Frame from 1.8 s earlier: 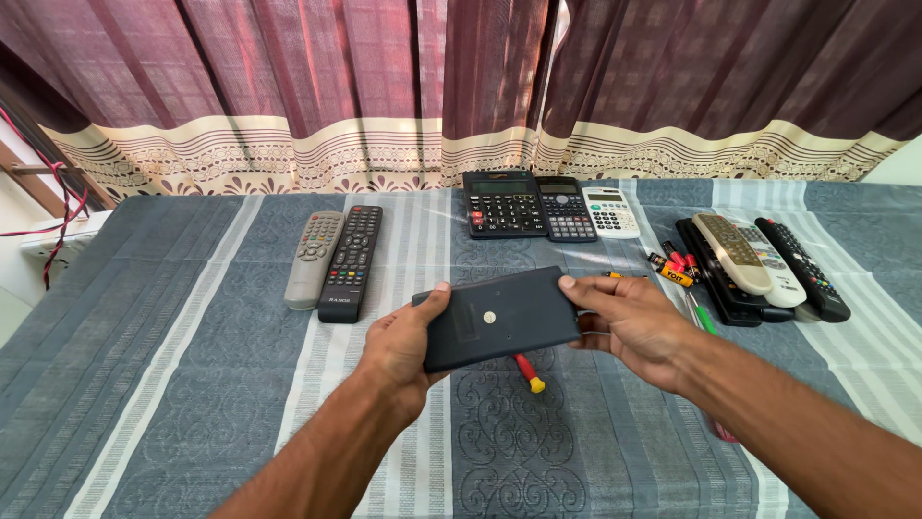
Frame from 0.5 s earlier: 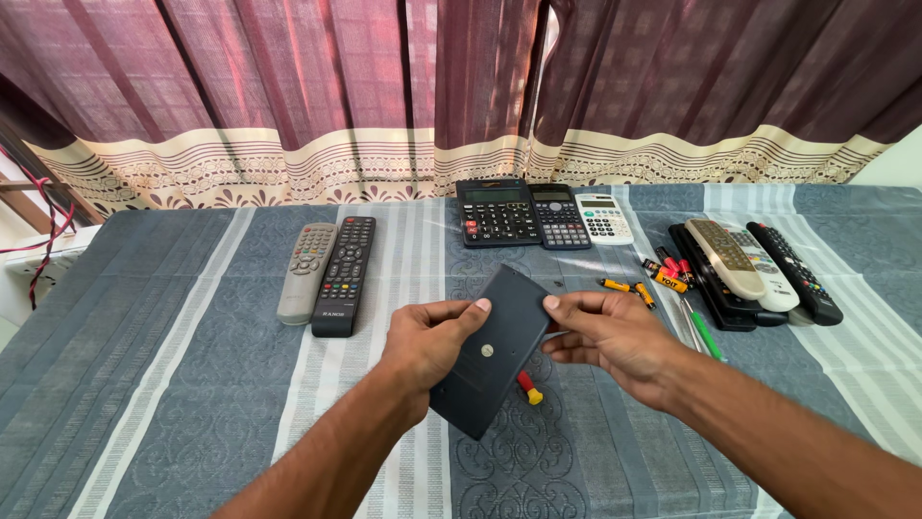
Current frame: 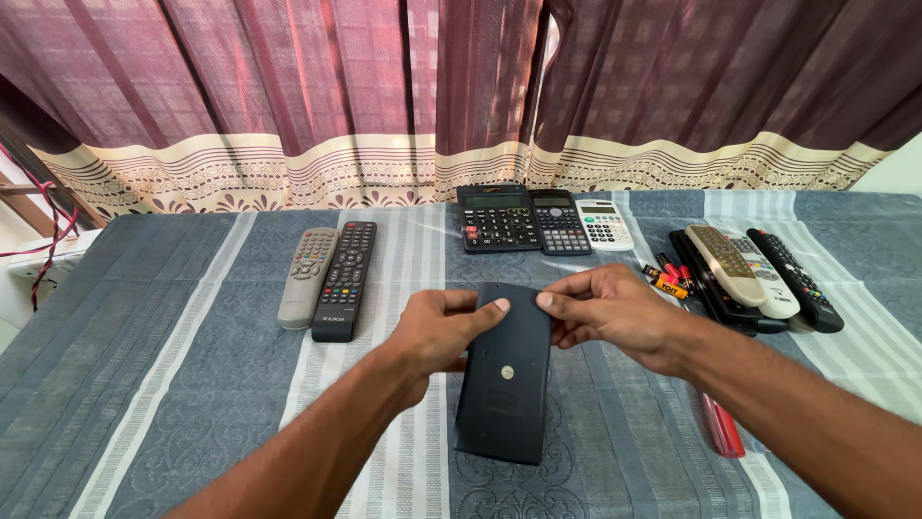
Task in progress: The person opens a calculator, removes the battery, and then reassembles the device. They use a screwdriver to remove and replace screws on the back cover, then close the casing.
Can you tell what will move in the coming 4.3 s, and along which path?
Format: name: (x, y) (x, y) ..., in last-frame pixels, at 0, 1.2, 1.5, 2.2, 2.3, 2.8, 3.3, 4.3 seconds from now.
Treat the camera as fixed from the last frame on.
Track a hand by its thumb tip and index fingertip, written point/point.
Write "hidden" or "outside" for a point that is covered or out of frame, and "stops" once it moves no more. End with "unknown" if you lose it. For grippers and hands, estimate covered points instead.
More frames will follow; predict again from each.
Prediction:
dark calculator with round sticker on its back: (507, 372) (555, 339) (551, 350) (518, 368) (521, 373) (517, 366) stops
red and yellow screwdriver: (519, 378) (519, 378) (512, 364) (420, 345) (421, 345) (429, 323) stops
left hand: (502, 305)/(501, 316) (511, 354)/(494, 372) (520, 374)/(499, 388) (426, 357)/(412, 358) (426, 361)/(410, 357) (435, 359)/(418, 338) (485, 379)/(482, 347) (488, 381)/(484, 341)
right hand: (543, 302)/(536, 315) (586, 339)/(581, 356) (580, 352)/(577, 372) (545, 345)/(539, 353) (547, 345)/(535, 351) (536, 340)/(534, 333) (569, 355)/(569, 335) (552, 392)/(554, 335)

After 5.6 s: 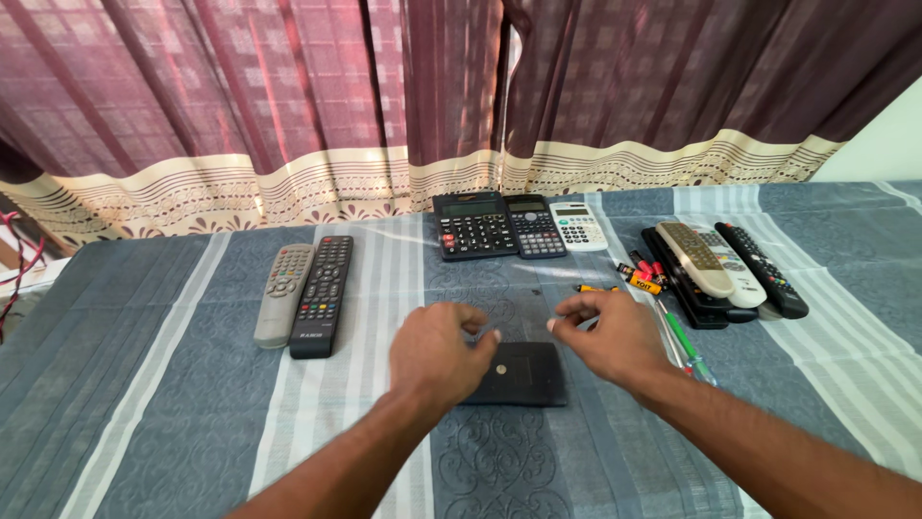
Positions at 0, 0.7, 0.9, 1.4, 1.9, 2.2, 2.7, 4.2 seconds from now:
left hand: (495, 336)/(484, 324) (536, 287)/(531, 288) (536, 291)/(533, 289) (531, 290)/(529, 285) (529, 292)/(529, 287) (539, 282)/(539, 276) (541, 281)/(537, 285) (475, 388)/(459, 368)
right hand: (552, 327)/(561, 317) (562, 289)/(566, 282) (554, 289)/(557, 281) (545, 293)/(544, 286) (546, 287)/(548, 289) (549, 280)/(548, 283) (551, 282)/(550, 286) (498, 355)/(498, 347)

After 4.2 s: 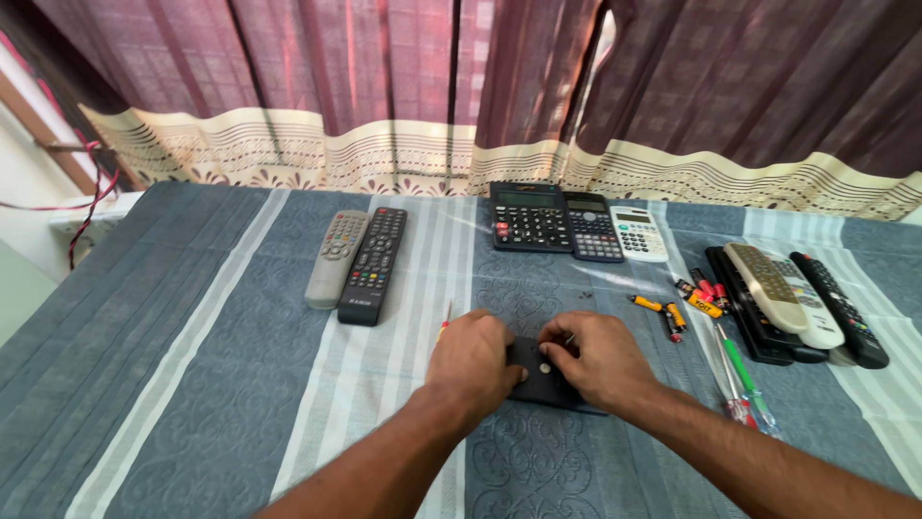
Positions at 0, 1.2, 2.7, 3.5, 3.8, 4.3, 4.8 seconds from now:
red and yellow screwdriver: (444, 330) (444, 330) (444, 330) (444, 330) (442, 340) (440, 357) (475, 308)
left hand: (519, 380)/(504, 357) (519, 381)/(507, 353) (520, 381)/(505, 350) (513, 364)/(507, 348) (449, 343)/(447, 331) (420, 364)/(415, 351) (449, 323)/(455, 293)
right hand: (546, 350)/(545, 342) (544, 358)/(534, 343) (546, 367)/(533, 348) (547, 360)/(542, 341) (491, 345)/(491, 341) (450, 361)/(447, 366) (488, 320)/(482, 319)

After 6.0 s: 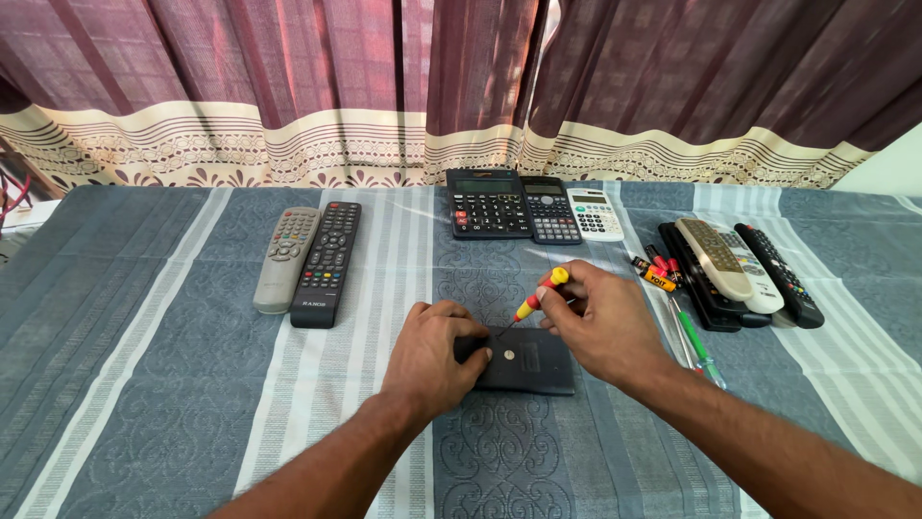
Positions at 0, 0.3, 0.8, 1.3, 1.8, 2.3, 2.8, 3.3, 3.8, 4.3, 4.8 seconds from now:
red and yellow screwdriver: (530, 303) (530, 302) (527, 302) (525, 301) (513, 300) (509, 295) (503, 295) (506, 294) (497, 282) (496, 283) (507, 294)
right hand: (542, 293)/(543, 295) (544, 296)/(545, 294) (538, 291)/(541, 292) (534, 296)/(536, 292) (523, 295)/(525, 291) (518, 291)/(525, 286) (513, 291)/(521, 286) (516, 297)/(529, 289) (502, 287)/(521, 288) (491, 280)/(526, 289) (513, 306)/(524, 296)

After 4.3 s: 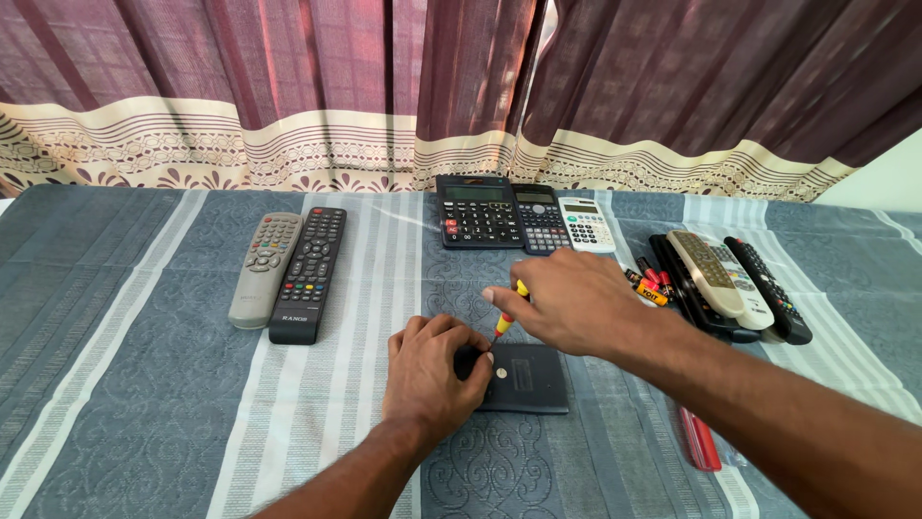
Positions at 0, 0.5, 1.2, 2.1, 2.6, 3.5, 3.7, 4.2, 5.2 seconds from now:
left hand: (487, 363)/(485, 348) (494, 376)/(479, 343) stops
right hand: (490, 299)/(526, 306) (513, 326)/(524, 315) (508, 324)/(521, 307) (509, 316)/(538, 311) (522, 318)/(524, 299) (511, 322)/(542, 312) (514, 328)/(528, 309) (504, 321)/(541, 321) (503, 329)/(527, 320)

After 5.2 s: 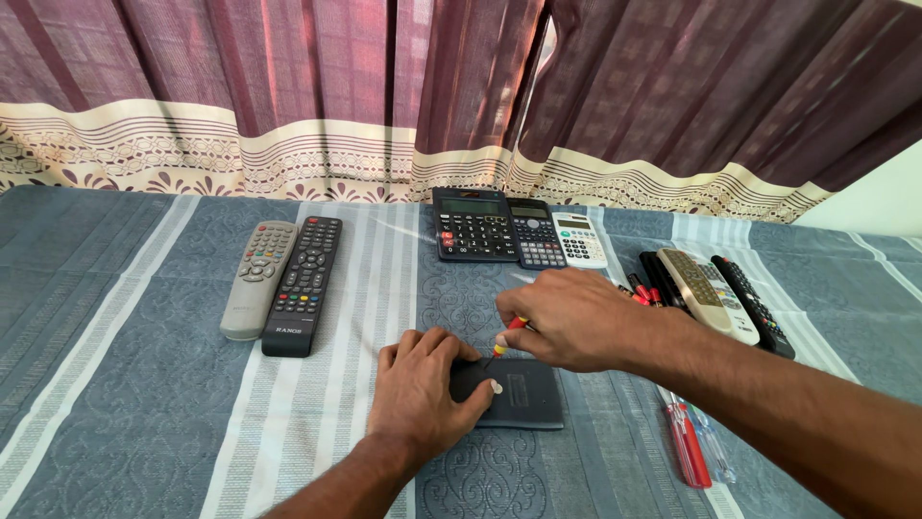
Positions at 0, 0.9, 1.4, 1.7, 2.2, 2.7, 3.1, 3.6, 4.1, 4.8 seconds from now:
red and yellow screwdriver: (506, 339) (508, 341) (510, 341) (516, 342) (509, 342) (511, 341) (508, 341) (504, 339) (528, 323) (553, 274)
left hand: (489, 391)/(470, 359) (491, 393)/(471, 359) (492, 393)/(472, 359) (490, 392)/(473, 359) (493, 393)/(471, 359) (491, 392)/(473, 360) (491, 393)/(471, 359) (489, 393)/(470, 359) (483, 364)/(469, 342) (544, 275)/(540, 268)
right hand: (503, 344)/(526, 334) (502, 339)/(524, 329) (505, 341)/(532, 330) (517, 345)/(540, 332) (502, 337)/(535, 337) (499, 330)/(537, 336) (506, 336)/(527, 326) (498, 332)/(522, 322) (534, 318)/(548, 312) (561, 295)/(543, 303)

